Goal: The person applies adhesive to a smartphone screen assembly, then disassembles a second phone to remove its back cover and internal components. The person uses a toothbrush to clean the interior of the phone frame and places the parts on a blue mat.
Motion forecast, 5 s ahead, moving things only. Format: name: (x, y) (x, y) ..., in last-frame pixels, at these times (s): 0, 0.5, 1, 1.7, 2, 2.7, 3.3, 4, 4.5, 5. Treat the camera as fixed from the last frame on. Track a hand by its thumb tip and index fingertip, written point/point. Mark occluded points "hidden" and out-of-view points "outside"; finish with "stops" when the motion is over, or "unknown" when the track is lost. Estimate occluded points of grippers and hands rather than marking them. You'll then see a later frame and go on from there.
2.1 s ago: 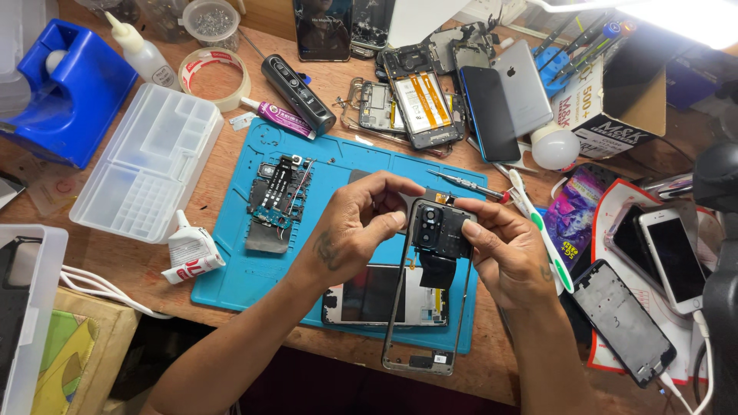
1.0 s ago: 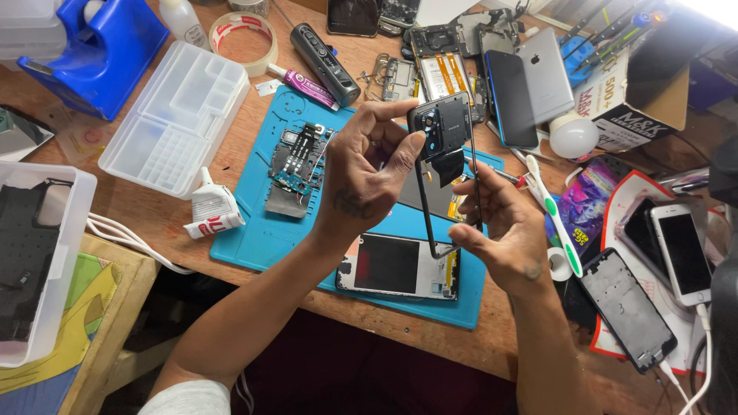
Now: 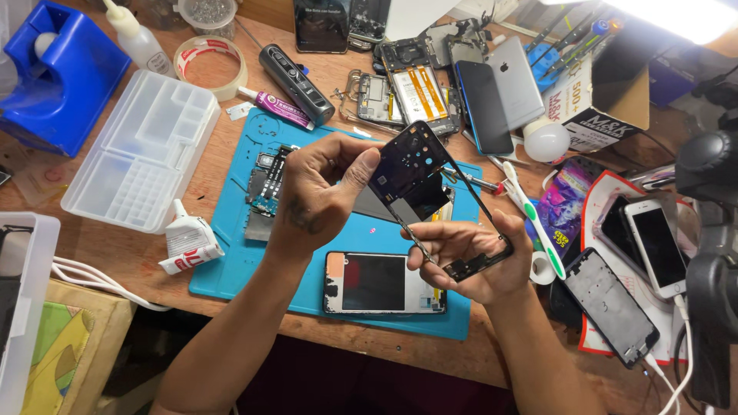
black phone midframe: (439, 201) (434, 197) (444, 184) (444, 189) (454, 184) (446, 174) (437, 183) (430, 197) (415, 183) (403, 179)
left hand: (374, 155)/(380, 155) (364, 146)/(375, 140) (416, 209)/(419, 197) (411, 199)/(403, 197) (396, 201)/(370, 198) outside (295, 158)/(304, 151) (370, 133)/(370, 141) (353, 131)/(354, 135) (383, 200)/(366, 119)
right hand: (509, 211)/(409, 230) (506, 209)/(410, 223) (506, 213)/(419, 204) (508, 208)/(415, 207) (514, 201)/(429, 201) (489, 196)/(424, 186) (493, 204)/(417, 200) (481, 192)/(412, 213) (504, 189)/(440, 198) (473, 216)/(446, 197)

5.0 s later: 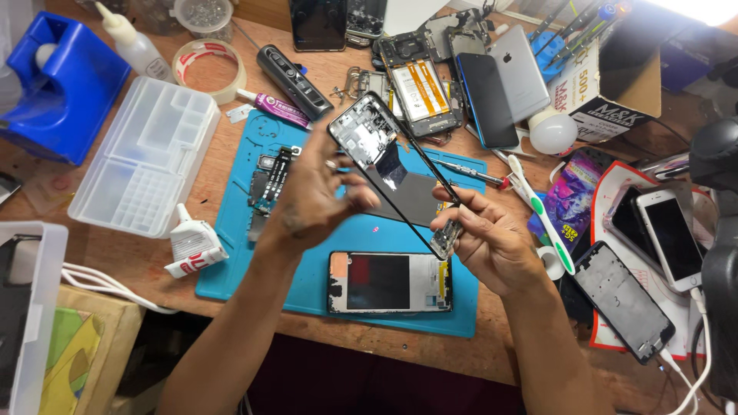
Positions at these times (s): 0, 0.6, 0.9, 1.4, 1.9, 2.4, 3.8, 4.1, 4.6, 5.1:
black phone midframe: (395, 175) (246, 140) (220, 131) (219, 134) (215, 134) (230, 133) (390, 294) (388, 299) (386, 297) (383, 294)
screen assembly with black and silver back: (390, 282) (390, 282) (388, 285) (385, 290) (433, 148) (412, 89) (435, 135) stops
left hand: (371, 198)/(354, 116) (272, 172)/(264, 86) (242, 157)/(223, 81) (241, 156)/(219, 83) (236, 162)/(216, 82) (251, 167)/(232, 84) (377, 382)/(332, 226) (365, 352)/(336, 240) (364, 333)/(337, 247) (356, 341)/(324, 232)
right hand: (467, 212)/(440, 193) (403, 322)/(402, 224) (396, 336)/(378, 240) (396, 326)/(376, 241) (436, 189)/(457, 88) (413, 121)/(436, 32) (428, 341)/(429, 245) (426, 338)/(430, 238) (431, 335)/(439, 229) (431, 339)/(437, 227)

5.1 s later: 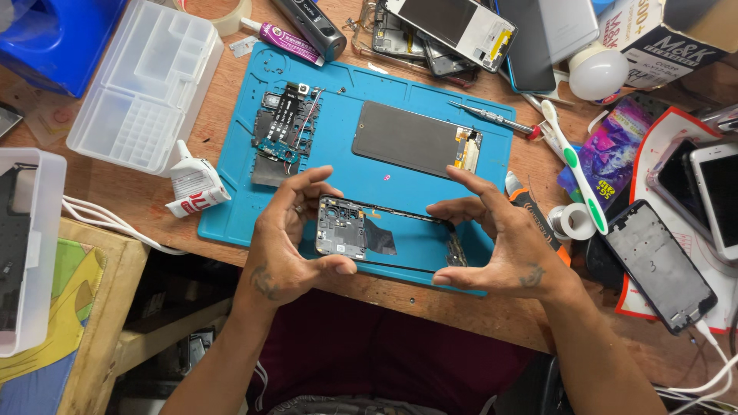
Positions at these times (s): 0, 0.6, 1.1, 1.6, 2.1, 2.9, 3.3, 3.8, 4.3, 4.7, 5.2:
metal tweezers: (442, 246) (442, 246) (442, 246) (511, 260) (531, 289) (492, 274) (491, 257) (504, 241) (501, 240) (497, 246) (475, 254)
left hand: (357, 274)/(329, 168) (344, 248)/(327, 174) (358, 296)/(338, 196) (353, 274)/(345, 192) (360, 278)/(340, 188) (360, 268)/(334, 194) (357, 272)/(324, 195) (353, 267)/(333, 182) (354, 268)/(335, 184) stops
right hand: (437, 282)/(450, 167) (496, 202)/(497, 156) (549, 218)/(561, 204) (521, 275)/(533, 258) (522, 274)/(527, 265) (482, 269)/(497, 264) (477, 257)/(491, 253) (492, 251)/(500, 245) (489, 251)/(495, 245) (480, 258)/(486, 251) (460, 264)/(467, 256)

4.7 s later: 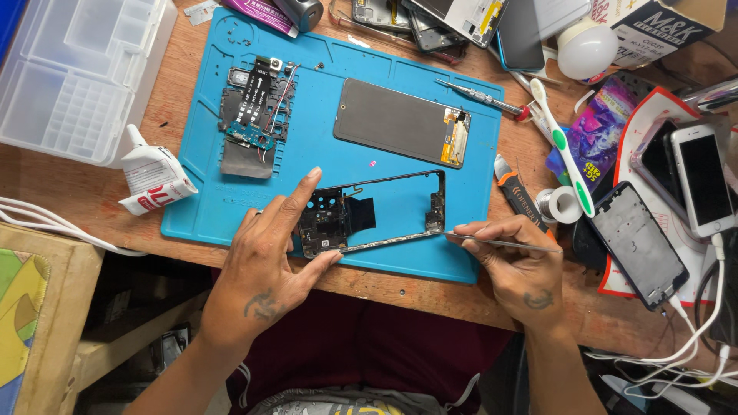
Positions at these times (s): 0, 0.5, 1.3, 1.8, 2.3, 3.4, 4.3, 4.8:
black phone midframe: (372, 214) (374, 215) (370, 217) (369, 217) (373, 220) (374, 237) (378, 229) (381, 230)
metal tweezers: (503, 243) (488, 254) (482, 252) (488, 261) (569, 232) (482, 216) stops
white and green toothbrush: (563, 148) (563, 148) (563, 148) (563, 148) (563, 148) (559, 150) (436, 264) (448, 264)
left hand: (338, 260)/(313, 169) (339, 257)/(319, 173) (336, 259)/(315, 172) (348, 268)/(307, 171) (351, 272)/(311, 190) (343, 289)/(309, 189) (335, 264)/(318, 187) (338, 266)/(320, 185)
right hand: (469, 243)/(476, 236) (450, 251)/(458, 243) (444, 253)/(453, 243) (458, 244)/(469, 240) (520, 231)/(534, 215) (568, 171)/(578, 166) (455, 267)/(466, 265) (466, 268)/(495, 273)

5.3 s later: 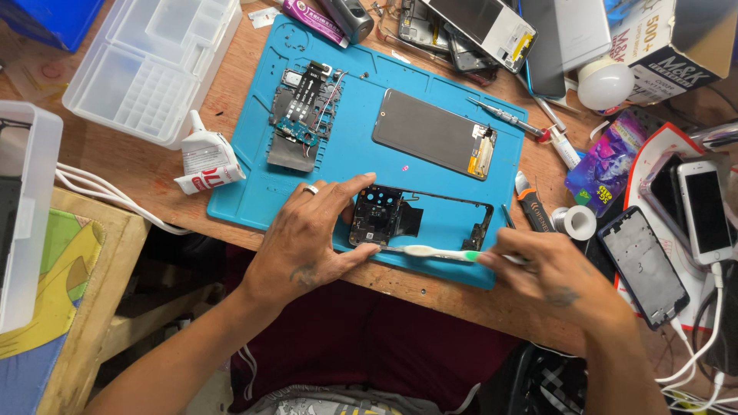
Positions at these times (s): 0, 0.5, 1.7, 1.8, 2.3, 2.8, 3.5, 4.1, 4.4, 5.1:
white and green toothbrush: (466, 256) (461, 258) (476, 262) (456, 256) (583, 259) (534, 261) (531, 266) (538, 266) (540, 260) (490, 269)
right hand: (483, 265)/(502, 267) (481, 268)/(509, 270) (487, 268)/(518, 273) (474, 268)/(503, 270) (601, 278)/(597, 276) (554, 280)/(558, 272) (535, 275)/(558, 280) (549, 275)/(573, 270) (548, 270)/(574, 270) (506, 279)/(512, 283)

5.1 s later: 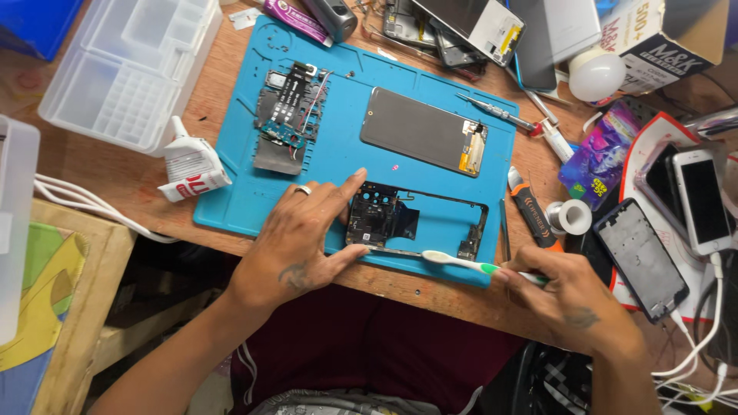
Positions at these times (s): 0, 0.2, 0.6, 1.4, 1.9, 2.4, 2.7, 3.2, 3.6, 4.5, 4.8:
white and green toothbrush: (483, 267) (444, 258) (428, 225) (407, 270) (413, 259) (409, 261) (407, 248) (427, 258) (448, 237) (425, 249) (408, 260)
left hand: (363, 255)/(360, 168) (362, 255)/(357, 166) (358, 266)/(356, 168) (360, 262)/(355, 178) (364, 260)/(352, 177) (362, 259)/(353, 177) (365, 262)/(355, 179) (362, 260)/(355, 179) (356, 266)/(360, 180) (358, 271)/(362, 189) (360, 272)/(361, 189)
right hand: (500, 277)/(507, 281) (464, 268)/(475, 267) (454, 248)/(446, 227) (441, 297)/(413, 262) (442, 288)/(414, 256) (445, 291)/(415, 258) (443, 278)/(415, 252) (470, 285)/(430, 258) (488, 262)/(456, 240) (460, 278)/(425, 251) (444, 285)/(413, 257)

